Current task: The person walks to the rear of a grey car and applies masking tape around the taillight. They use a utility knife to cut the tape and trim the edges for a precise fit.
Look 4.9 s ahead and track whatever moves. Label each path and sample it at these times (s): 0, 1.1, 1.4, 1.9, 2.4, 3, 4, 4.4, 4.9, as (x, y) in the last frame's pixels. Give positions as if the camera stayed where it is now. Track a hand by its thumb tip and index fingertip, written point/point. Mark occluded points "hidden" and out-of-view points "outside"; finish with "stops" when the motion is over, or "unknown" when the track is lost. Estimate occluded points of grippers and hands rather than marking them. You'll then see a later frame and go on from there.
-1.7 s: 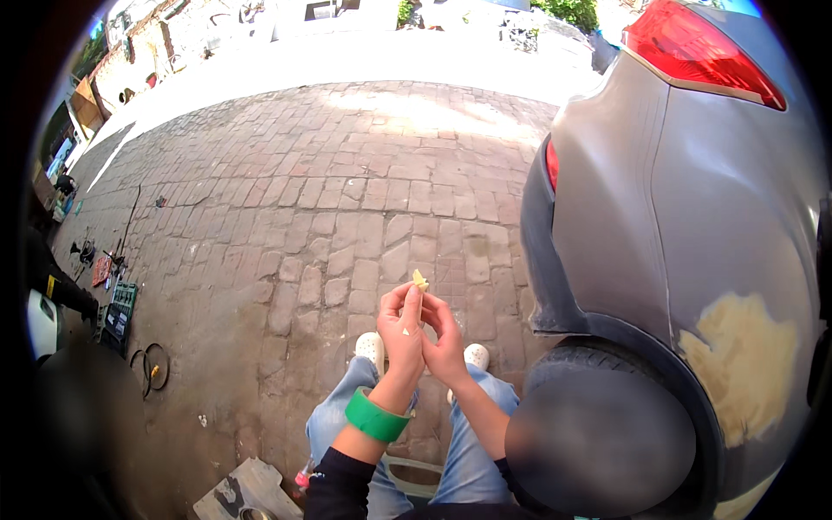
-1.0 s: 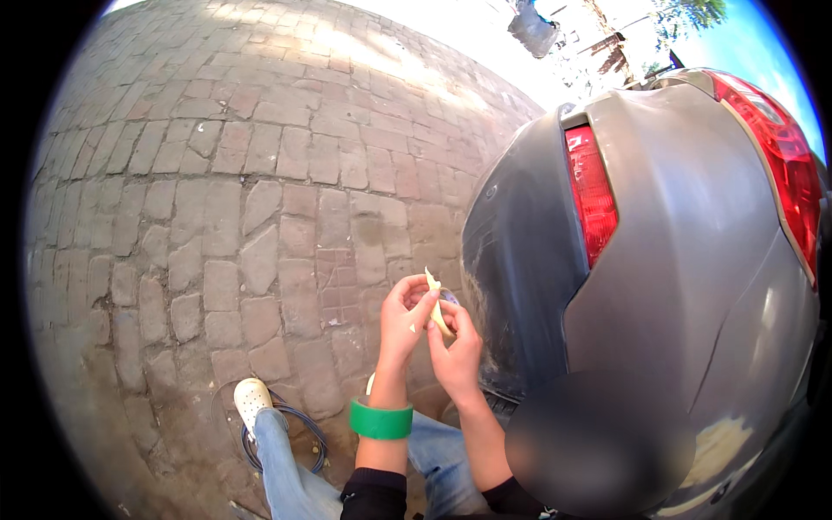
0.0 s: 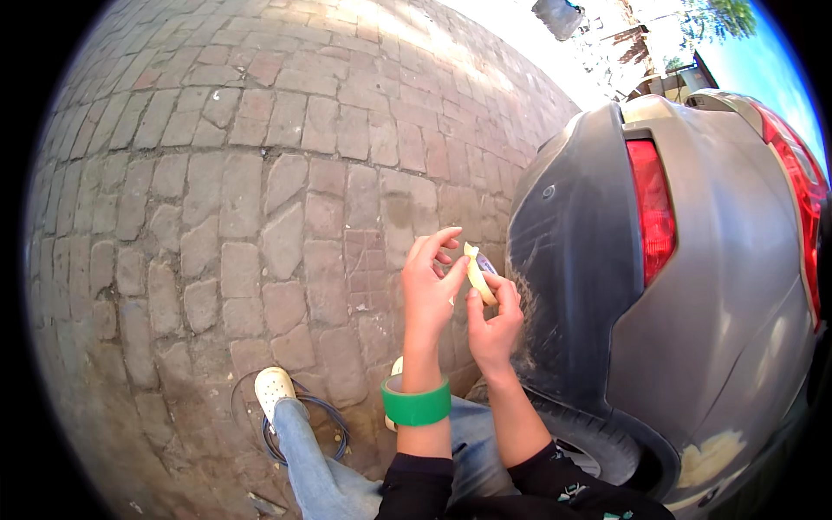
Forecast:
roll of cream masking tape: (482, 279) (478, 326) (470, 330) (475, 327) (484, 321) (489, 332) (427, 354) (443, 367) (477, 335)
left hand: (465, 256)/(457, 232) (434, 286)/(430, 265) (435, 283)/(427, 270) (429, 279)/(420, 248) (427, 281)/(434, 271) (450, 311)/(453, 292) (385, 324)/(381, 317) (371, 340)/(360, 325) unknown
right hand: (473, 293)/(480, 279) (466, 313)/(469, 322) (462, 317)/(467, 325) (467, 316)/(472, 320) (475, 311)/(476, 316) (490, 324)/(487, 329) (435, 375)/(425, 365) (442, 380)/(435, 381) (471, 346)/(464, 349)

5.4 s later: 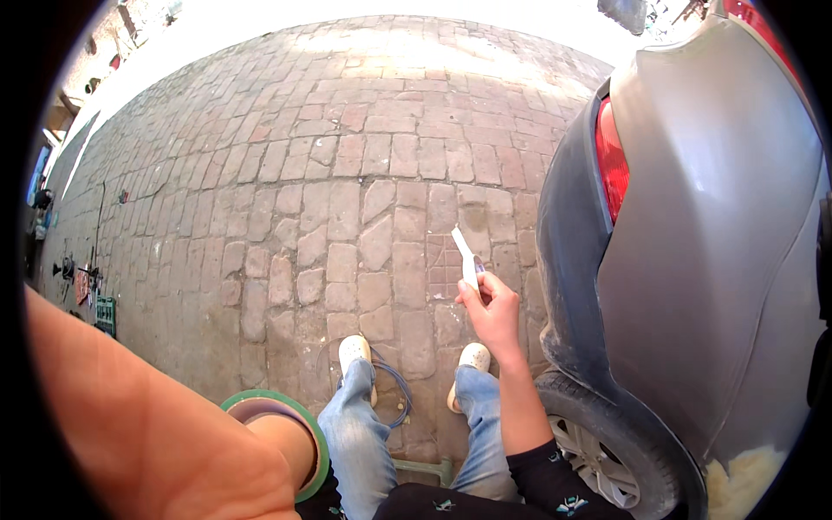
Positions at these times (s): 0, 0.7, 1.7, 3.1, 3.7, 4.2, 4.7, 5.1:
roll of cream masking tape: (473, 274) (478, 274) (510, 255) (479, 298) (541, 296) (558, 282) (549, 279) (549, 282)
right hand: (463, 288)/(465, 292) (464, 287)/(471, 289) (497, 266)/(495, 270) (469, 308)/(472, 314) (531, 291)/(532, 289) (541, 309)/(544, 300) (523, 316)/(529, 303) (524, 318)/(525, 306)

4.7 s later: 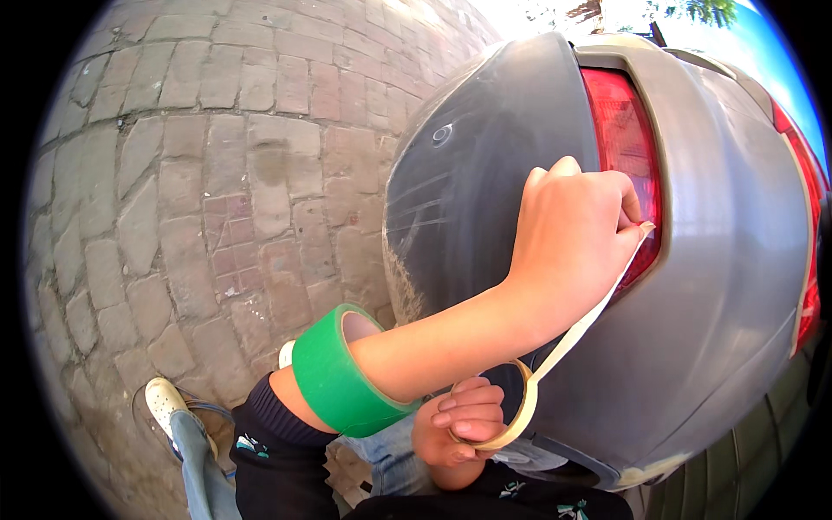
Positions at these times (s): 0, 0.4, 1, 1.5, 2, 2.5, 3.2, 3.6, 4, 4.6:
left hand: (638, 225)/(624, 225) (643, 243)/(636, 241) (634, 240)/(629, 234) (636, 247)/(639, 240) (640, 250)/(632, 241) (641, 251)/(634, 251) (650, 250)/(637, 250) (636, 240)/(619, 237) (639, 226)/(617, 227) (619, 211)/(588, 211)
right hand: (460, 456)/(454, 424) (460, 456)/(445, 425) (459, 444)/(447, 418) (461, 433)/(451, 408) (455, 432)/(446, 404) (445, 422)/(465, 382) (457, 437)/(455, 401) (454, 433)/(444, 416) (464, 430)/(444, 417) (489, 446)/(468, 442)

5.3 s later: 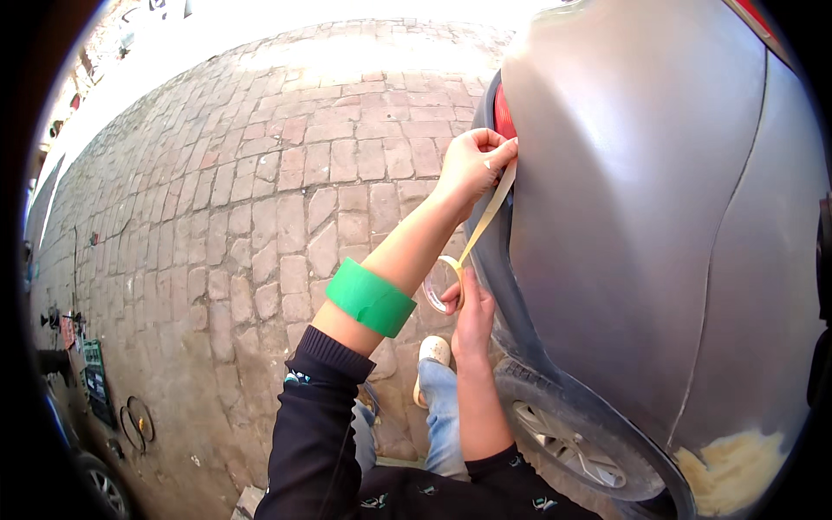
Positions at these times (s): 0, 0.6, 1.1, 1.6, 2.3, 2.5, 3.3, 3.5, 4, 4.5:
roll of cream masking tape: (445, 285) (482, 285) (482, 308) (483, 312) (477, 309) (478, 308) (484, 320) (484, 318) (481, 315) (490, 312)
left hand: (520, 141)/(511, 155) (523, 149)/(517, 154) (526, 137)/(521, 141) (523, 163)/(526, 140) (518, 177)/(528, 144) (517, 185)/(531, 149) (504, 213)/(522, 179) (502, 215)/(522, 187) (495, 214)/(514, 196) (469, 220)/(505, 193)
right hand: (469, 271)/(443, 294) (472, 280)/(465, 304) (484, 287)/(478, 314) (486, 286)/(478, 312) (482, 281)/(474, 304) (483, 281)/(475, 305) (489, 289)/(483, 318) (488, 288)/(483, 315) (480, 289)/(471, 306) (501, 293)/(478, 308)

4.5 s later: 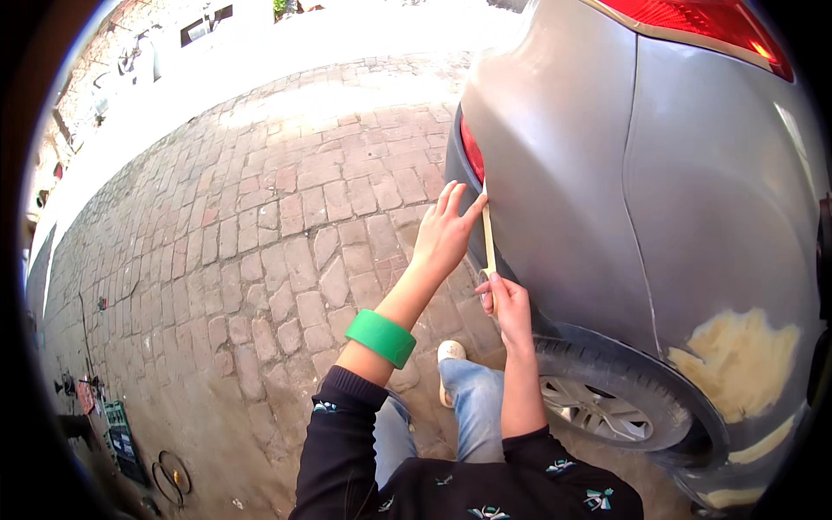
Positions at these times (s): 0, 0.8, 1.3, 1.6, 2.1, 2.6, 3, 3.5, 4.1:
left hand: (461, 221)/(484, 194) (482, 205)/(482, 191) (487, 205)/(484, 191) (490, 204)/(487, 192) (495, 220)/(495, 195) (478, 225)/(495, 198) (474, 226)/(494, 199) (493, 214)/(493, 196) (496, 208)/(491, 195)
right hand: (497, 273)/(481, 289) (488, 273)/(476, 291) (491, 271)/(477, 289) (491, 271)/(476, 290) (486, 273)/(475, 288) (508, 277)/(495, 297) (508, 278)/(496, 299) (505, 273)/(496, 293) (505, 272)/(496, 291)

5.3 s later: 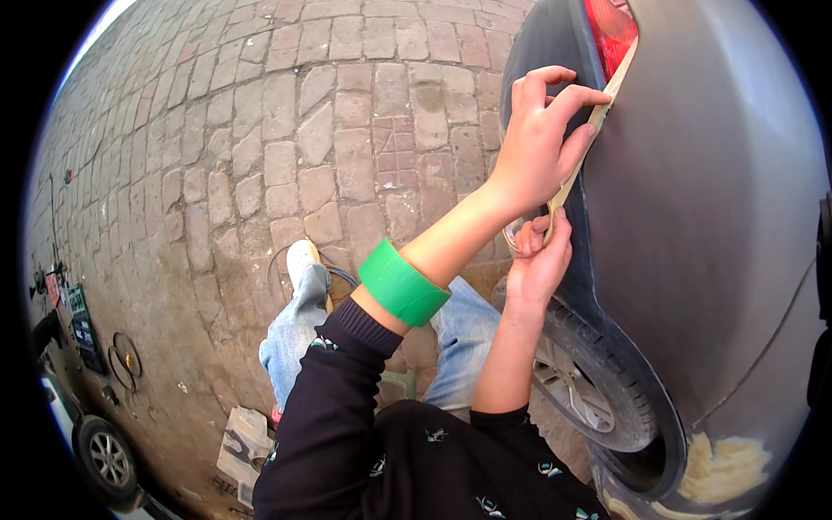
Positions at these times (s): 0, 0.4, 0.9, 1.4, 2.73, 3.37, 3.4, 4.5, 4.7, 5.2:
roll of cream masking tape: (529, 229) (535, 224) (540, 225) (542, 213) (536, 203) (503, 209) (504, 209) (516, 234) (515, 237) (509, 241)
left hand: (587, 133)/(603, 103) (587, 135)/(601, 102) (575, 150)/(567, 120) (570, 152)/(561, 149) (549, 146)/(551, 158) (496, 138)/(475, 128) (501, 136)/(481, 127) (559, 142)/(603, 97) (572, 121)/(612, 79) (568, 129)/(611, 91)
right hand: (564, 212)/(542, 230) (568, 216)/(542, 235) (563, 216)/(533, 232) (554, 213)/(526, 230) (547, 200)/(527, 203) (498, 203)/(493, 218) (500, 203)/(494, 218) (520, 203)/(511, 209) (522, 202)/(514, 219) (515, 200)/(505, 208)

